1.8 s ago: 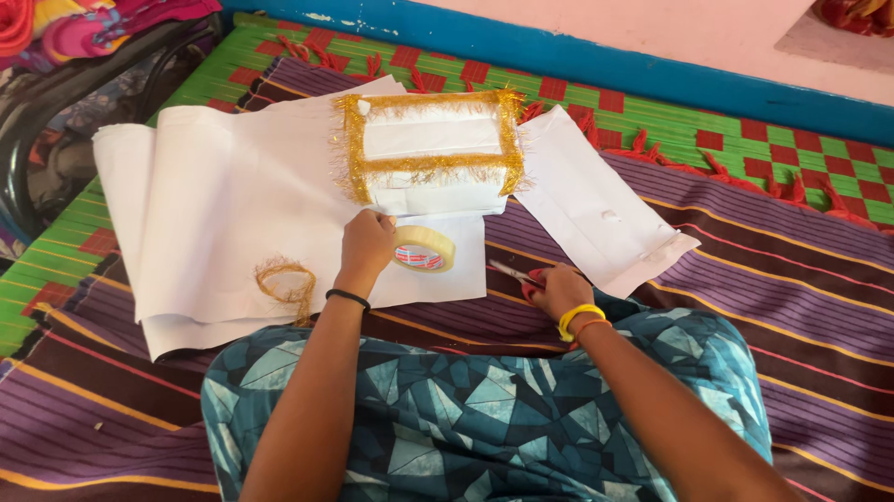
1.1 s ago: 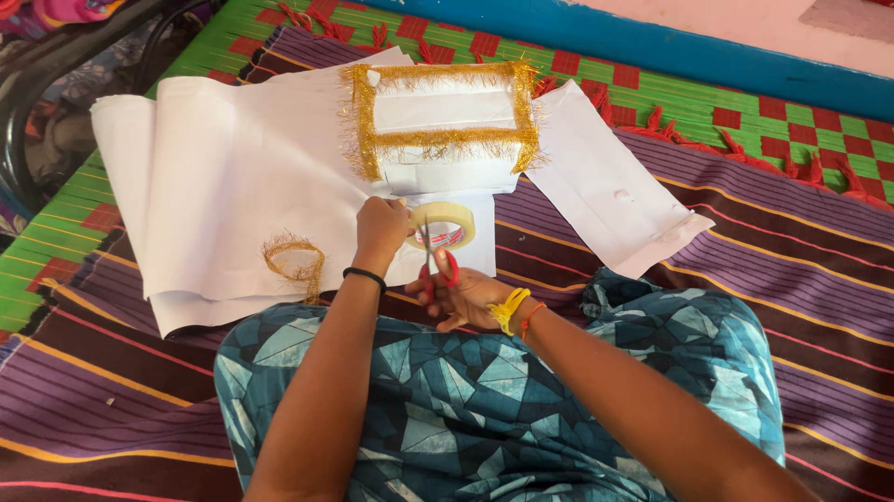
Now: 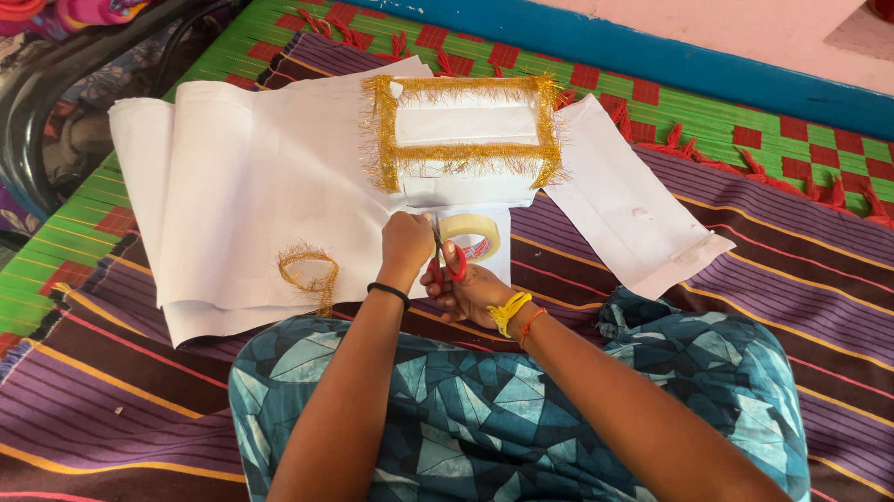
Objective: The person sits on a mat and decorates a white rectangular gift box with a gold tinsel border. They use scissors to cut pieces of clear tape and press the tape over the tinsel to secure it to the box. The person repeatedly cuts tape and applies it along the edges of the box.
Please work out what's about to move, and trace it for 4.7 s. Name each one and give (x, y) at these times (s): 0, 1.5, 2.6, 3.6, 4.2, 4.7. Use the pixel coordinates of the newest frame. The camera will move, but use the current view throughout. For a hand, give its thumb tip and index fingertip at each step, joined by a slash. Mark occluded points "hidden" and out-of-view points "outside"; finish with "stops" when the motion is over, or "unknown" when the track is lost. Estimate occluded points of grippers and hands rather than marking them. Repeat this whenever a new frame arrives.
red-handled scissors: (443, 254) (528, 250) hidden hidden (518, 244) (518, 244)
roll of clear tape: (469, 237) (525, 310) stops
left hand: (426, 214)/(424, 234) (442, 203)/(444, 211) (436, 186)/(439, 191) (389, 149)/(373, 156) (381, 153)/(376, 152) (382, 163)/(385, 153)
right hand: (449, 242)/(426, 285) (523, 258)/(543, 272) (457, 191)/(455, 186) (420, 142)/(420, 145) (407, 152)/(412, 152) (405, 150)/(410, 152)

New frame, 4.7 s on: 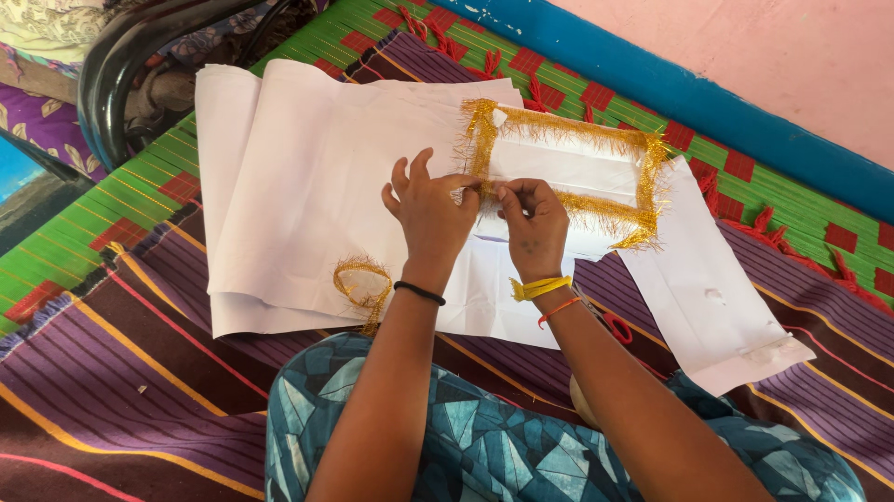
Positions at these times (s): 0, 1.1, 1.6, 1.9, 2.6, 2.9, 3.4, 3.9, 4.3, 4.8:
left hand: (471, 195)/(476, 184) (467, 174)/(467, 182) (482, 194)/(477, 180) (479, 194)/(476, 179) (475, 191)/(473, 176) (475, 191)/(474, 179) (478, 191)/(475, 179) (470, 195)/(467, 173) stops
right hand: (501, 188)/(504, 190) (487, 198)/(488, 193) (484, 203)/(485, 196) (484, 205)/(484, 196) (498, 242)/(482, 206) (492, 203)/(489, 191) (482, 198)/(486, 196) stops

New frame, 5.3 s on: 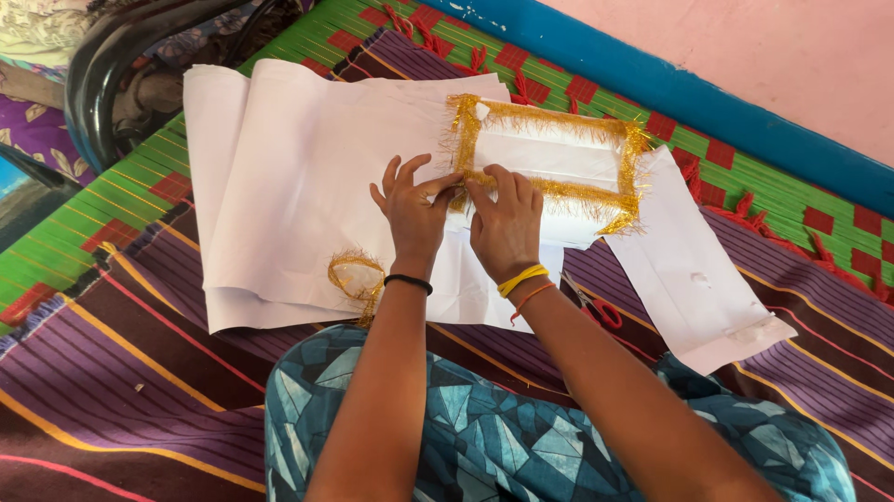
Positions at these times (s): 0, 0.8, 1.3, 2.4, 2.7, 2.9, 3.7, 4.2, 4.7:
white gift box with gold tinsel: (545, 170) (545, 170) (545, 170) (545, 170) (548, 178) (549, 180) (554, 160) (544, 187) (521, 203)
left hand: (457, 190)/(461, 177) (452, 198)/(458, 180) (458, 199)/(456, 177) (423, 224)/(406, 194) (428, 165)/(428, 176) (445, 151)/(452, 174) (432, 163)/(454, 162) (411, 166)/(432, 188) (397, 184)/(398, 213)
right hand: (483, 213)/(470, 184) (489, 214)/(469, 185) (500, 226)/(475, 191) (611, 259)/(614, 244) (629, 206)/(612, 220) (620, 183)/(604, 207) (633, 190)/(616, 185) (638, 239)/(612, 231) (593, 284)/(580, 267)

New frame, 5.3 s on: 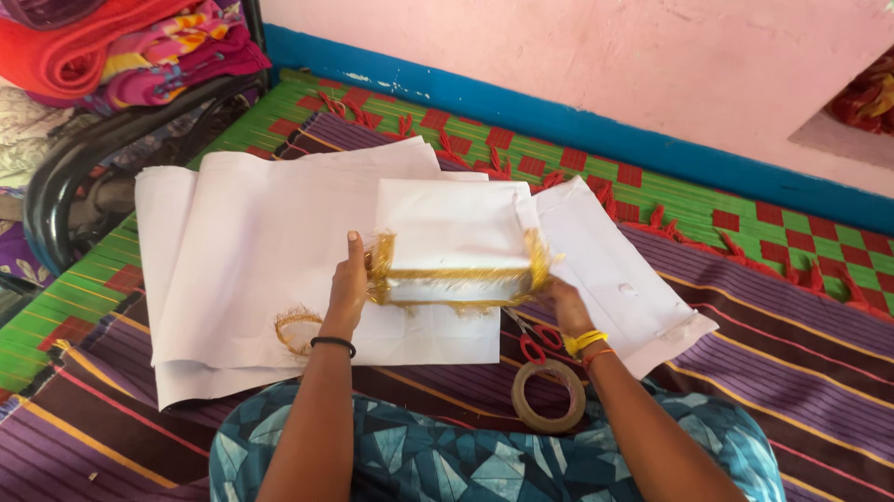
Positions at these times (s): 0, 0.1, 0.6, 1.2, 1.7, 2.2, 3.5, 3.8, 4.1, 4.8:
roll of clear tape: (548, 396) (548, 396) (548, 396) (548, 396) (548, 396) (548, 396) (539, 388) (533, 378) (535, 338) (505, 318)
left hand: (352, 236)/(373, 276) (349, 233)/(374, 262) (501, 272)/(475, 257) (518, 261)/(510, 264) (515, 260)/(510, 264) (509, 261)/(508, 257) (520, 272)/(516, 239) (514, 298)/(505, 256) (517, 349)/(513, 290) (493, 307)/(485, 293)
right hand: (549, 288)/(532, 281) (538, 298)/(525, 292) (557, 314)/(555, 299) (551, 308)/(547, 297) (555, 304)/(549, 296) (554, 306)/(550, 299) (539, 378)/(550, 350) (540, 362)/(550, 342) (538, 330)/(542, 317) (512, 326)/(519, 319)

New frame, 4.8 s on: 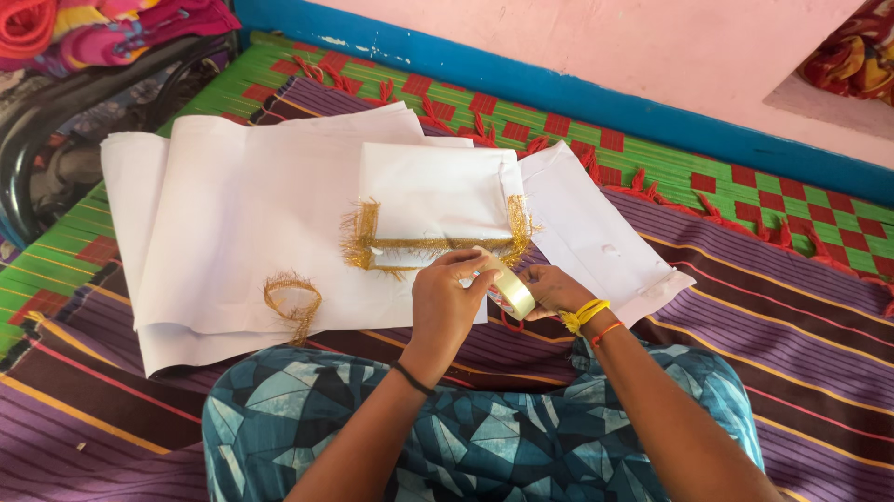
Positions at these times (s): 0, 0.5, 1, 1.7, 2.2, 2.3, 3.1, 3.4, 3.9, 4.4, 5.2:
red-handled scissors: (511, 315) (511, 315) (511, 315) (511, 315) (513, 305) (516, 306) (506, 302) (498, 299) (493, 294) stops
roll of clear tape: (504, 283) (489, 305) (476, 312) (461, 319) (456, 312) (455, 314) (450, 317) stops
left hand: (494, 271)/(486, 257) (467, 279)/(462, 279) (460, 282)/(452, 284) (455, 277)/(447, 282) (449, 276)/(444, 276) stops
right hand: (507, 293)/(513, 286) (503, 305)/(503, 311) (487, 316)/(488, 324) (510, 308)/(524, 290) (516, 310)/(519, 314) (519, 310)/(519, 318) (519, 327)/(506, 295) (515, 315)/(498, 289) (509, 309)/(493, 280) (506, 305)/(488, 278) (507, 299)/(497, 282)

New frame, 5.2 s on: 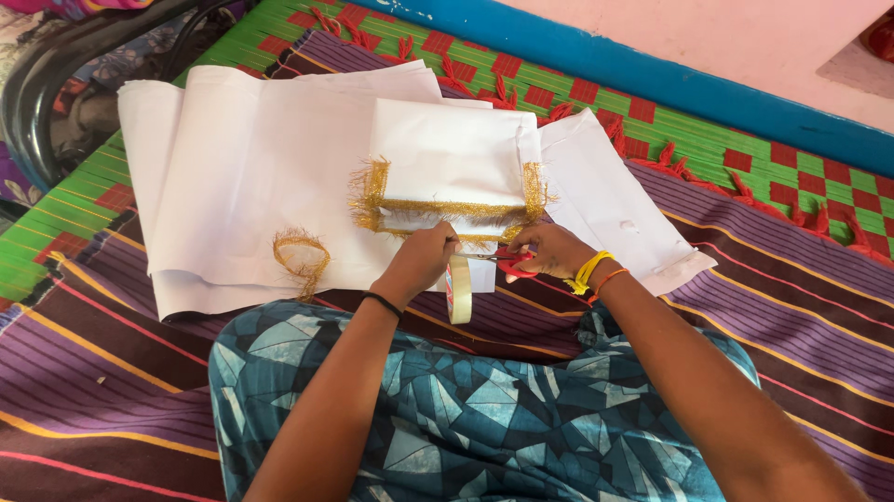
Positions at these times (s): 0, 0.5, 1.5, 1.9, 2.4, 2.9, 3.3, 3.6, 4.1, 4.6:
red-handled scissors: (503, 259) (507, 272) (548, 308) stops
roll of clear tape: (460, 289) (465, 294) (467, 296) (468, 299) (503, 311) stops
left hand: (457, 242)/(451, 245) (453, 234)/(449, 236) (465, 241)/(459, 241) (474, 244)/(470, 243) (501, 192)/(498, 196) (526, 169)/(514, 174) (522, 174)/(512, 176) (517, 176)/(511, 175) stops
right hand: (518, 271)/(509, 253) (513, 300)/(512, 256) (543, 224)/(543, 220) (524, 196)/(522, 182) (530, 190)/(523, 181) (537, 191)/(526, 184) (528, 191)/(527, 187) (525, 196)/(525, 188) (523, 199)/(525, 178) (525, 197)/(525, 176)

